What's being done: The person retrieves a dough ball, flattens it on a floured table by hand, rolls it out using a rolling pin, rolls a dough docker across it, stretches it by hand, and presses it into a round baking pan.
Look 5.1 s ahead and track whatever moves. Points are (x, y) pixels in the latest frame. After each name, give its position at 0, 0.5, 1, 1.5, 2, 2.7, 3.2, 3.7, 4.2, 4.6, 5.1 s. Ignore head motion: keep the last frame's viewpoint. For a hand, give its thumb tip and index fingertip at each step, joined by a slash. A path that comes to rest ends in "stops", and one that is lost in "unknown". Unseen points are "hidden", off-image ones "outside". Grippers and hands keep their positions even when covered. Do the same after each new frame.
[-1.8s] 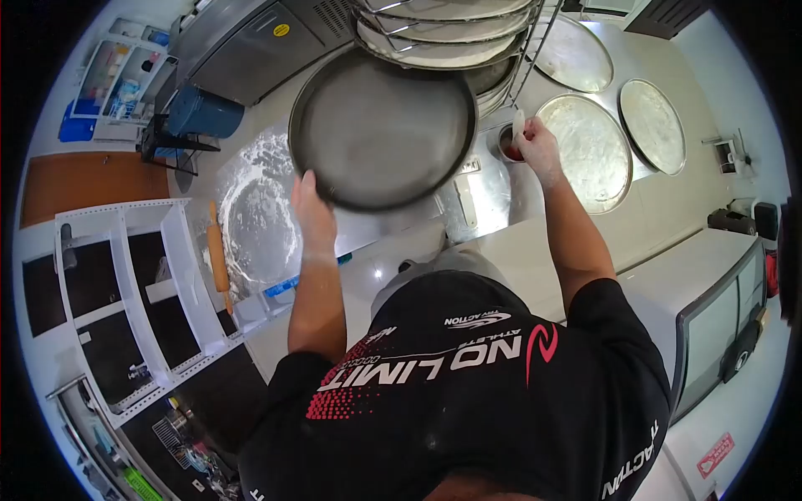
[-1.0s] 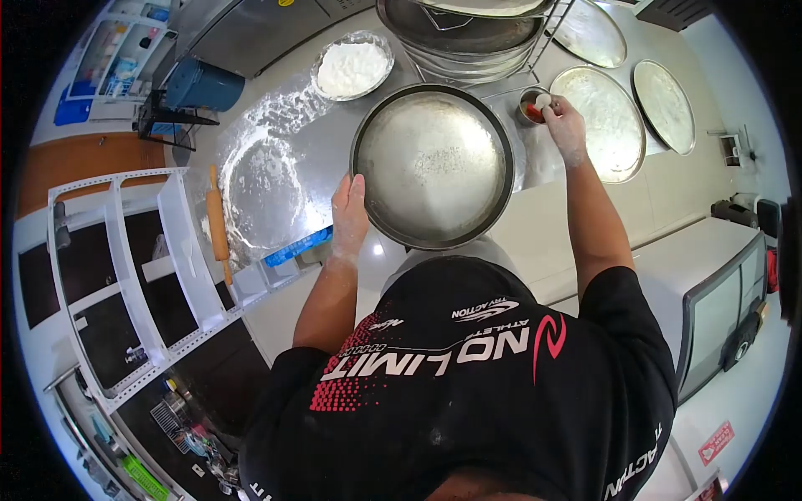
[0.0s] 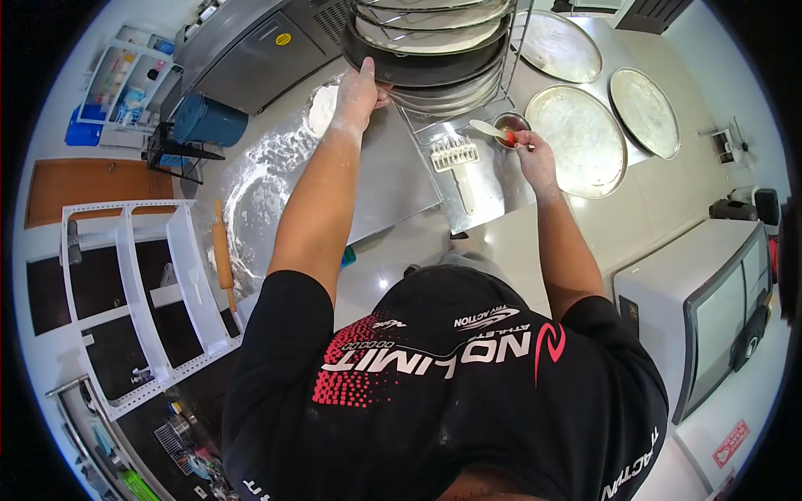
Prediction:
dark round baking pan: (426, 60) (421, 38) stops
left hand: (369, 65)/(377, 71) (369, 150)/(357, 137) (290, 231)/(289, 219) (250, 239)/(252, 231) (243, 251)/(245, 243) (235, 200)/(231, 195) (235, 240)/(233, 230) (239, 209)/(235, 199) (266, 221)/(255, 204) (201, 246)/(203, 233) (227, 276)/(213, 262)
right hand: (518, 145)/(516, 139) (447, 185)/(438, 179) (338, 123)/(338, 117) (269, 155)/(261, 154) (330, 110)/(332, 107) (294, 118)/(293, 113) (268, 168)/(261, 155) (275, 188)/(274, 169) (281, 213)/(271, 200) (251, 198)/(246, 196) (241, 233)/(235, 231)

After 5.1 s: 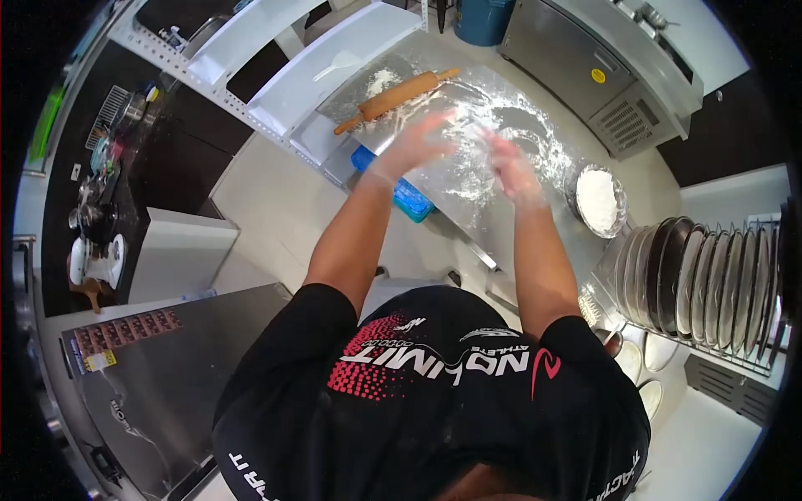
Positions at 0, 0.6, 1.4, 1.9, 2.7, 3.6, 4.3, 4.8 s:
blue plastic crate: (399, 188) (399, 188) (401, 167) (453, 155) (454, 170) (444, 184) (413, 168) (406, 171)
pale dough ball: hidden hidden hidden (394, 136) (397, 128) hidden (328, 175) (338, 182)
left hand: (446, 150)/(453, 123) (330, 205)/(331, 191) (353, 166)/(354, 158) (385, 147)/(399, 145) (386, 124)/(396, 120) (401, 132)/(408, 128) (319, 185)/(322, 173) unknown
right hand: (493, 151)/(486, 137) (398, 220)/(392, 215) (447, 182)/(445, 178) (472, 192)/(469, 187) (462, 210)/(461, 203) (457, 217)/(455, 210) (448, 195)/(444, 192) (439, 196)/(440, 194)

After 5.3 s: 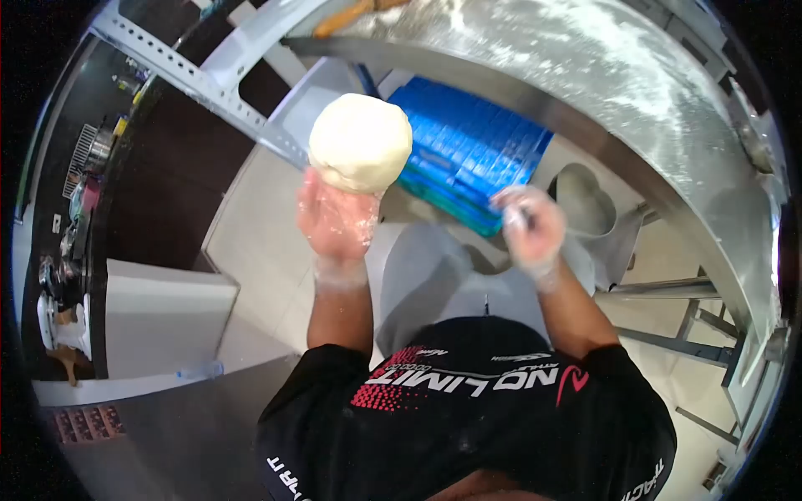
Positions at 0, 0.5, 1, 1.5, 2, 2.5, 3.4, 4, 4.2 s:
pale dough ball: (360, 143) outside (607, 15) (596, 6) stops
left hand: (316, 173)/(338, 134) outside outside unknown
right hand: (505, 217)/(506, 206) (658, 122)/(665, 102) (735, 168)/(717, 141) unknown

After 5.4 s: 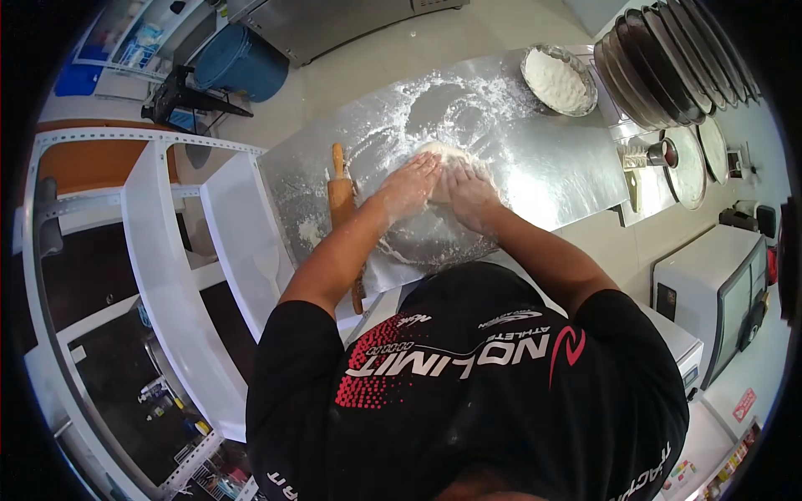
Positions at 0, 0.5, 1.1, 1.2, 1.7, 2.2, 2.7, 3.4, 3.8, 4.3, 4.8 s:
left hand: (424, 188)/(436, 166) (410, 194)/(429, 175) (399, 203)/(422, 183) (400, 209)/(420, 188) (429, 207)/(436, 184) (427, 186)/(433, 161) (408, 214)/(423, 194) (432, 205)/(438, 179) (439, 190)/(441, 166) (410, 187)/(426, 165) (405, 212)/(423, 191)
right hand: (452, 195)/(448, 170) (436, 181)/(441, 158) (460, 201)/(450, 179) (459, 210)/(450, 186) (453, 208)/(455, 181) (450, 189)/(451, 161) (470, 213)/(454, 186) (460, 209)/(459, 180) (451, 187)/(453, 163) (473, 195)/(459, 171) (466, 226)/(457, 193)

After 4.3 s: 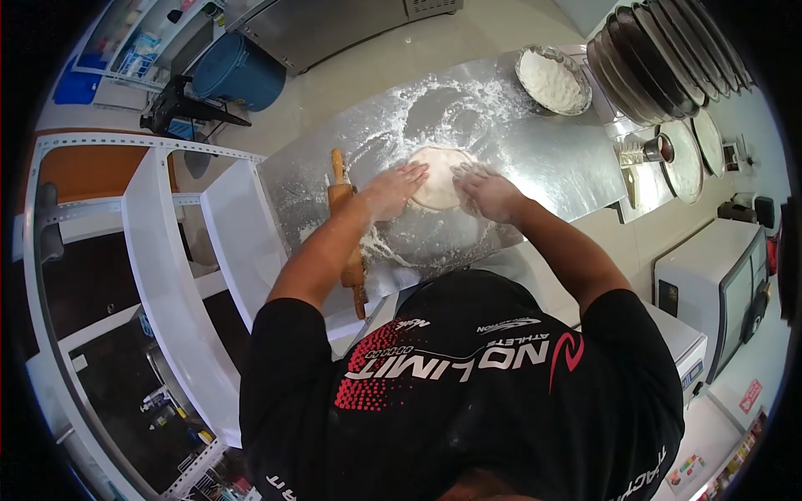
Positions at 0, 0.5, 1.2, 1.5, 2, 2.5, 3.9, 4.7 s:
left hand: (410, 190)/(425, 168) (405, 215)/(423, 194) (426, 206)/(432, 183) (431, 194)/(435, 171) (423, 190)/(432, 166) (399, 216)/(417, 195) (405, 196)/(418, 184) (501, 150)/(501, 138)
right hand: (472, 196)/(458, 173) (466, 227)/(457, 195) (450, 215)/(449, 187) (446, 204)/(447, 177) (452, 188)/(446, 165) (474, 219)/(467, 190) (490, 168)/(474, 162) (550, 88)/(541, 81)

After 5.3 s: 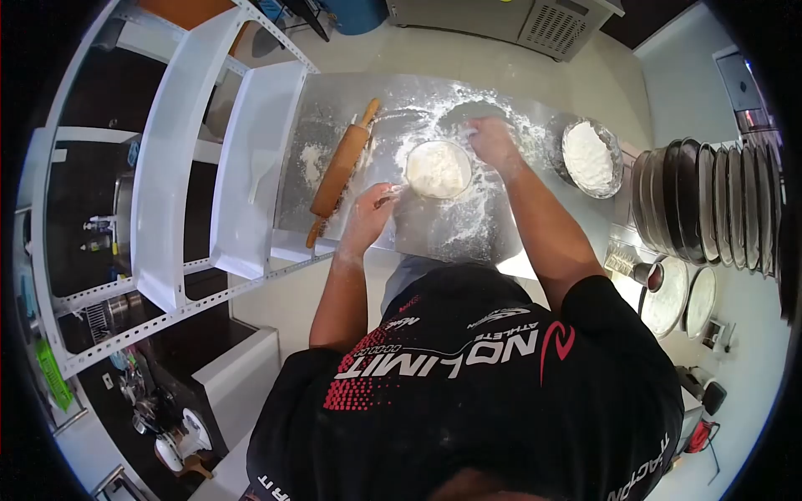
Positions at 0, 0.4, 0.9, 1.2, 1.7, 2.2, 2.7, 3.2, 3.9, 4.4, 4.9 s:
pale dough ball: (439, 169) (430, 171) (438, 172) (436, 170) (435, 171) (439, 153) (459, 163) (456, 180) stops
left hand: (395, 199)/(399, 188) (418, 175)/(431, 156) (393, 195)/(415, 184) (410, 187)/(430, 173) (421, 164)/(434, 146) (425, 156)/(424, 146) (426, 175)/(431, 161) (439, 201)/(444, 177) (443, 205)/(446, 183) (457, 201)/(444, 174) (459, 204)/(446, 175)
right hand: (477, 134)/(467, 126) (459, 184)/(458, 162) (431, 215)/(434, 193) (440, 202)/(447, 181) (450, 174)/(453, 153) (465, 161)/(459, 154) (491, 169)/(483, 161) (478, 200)/(466, 181) (455, 158)/(445, 148) (452, 161)/(449, 159) (447, 154)/(448, 152)

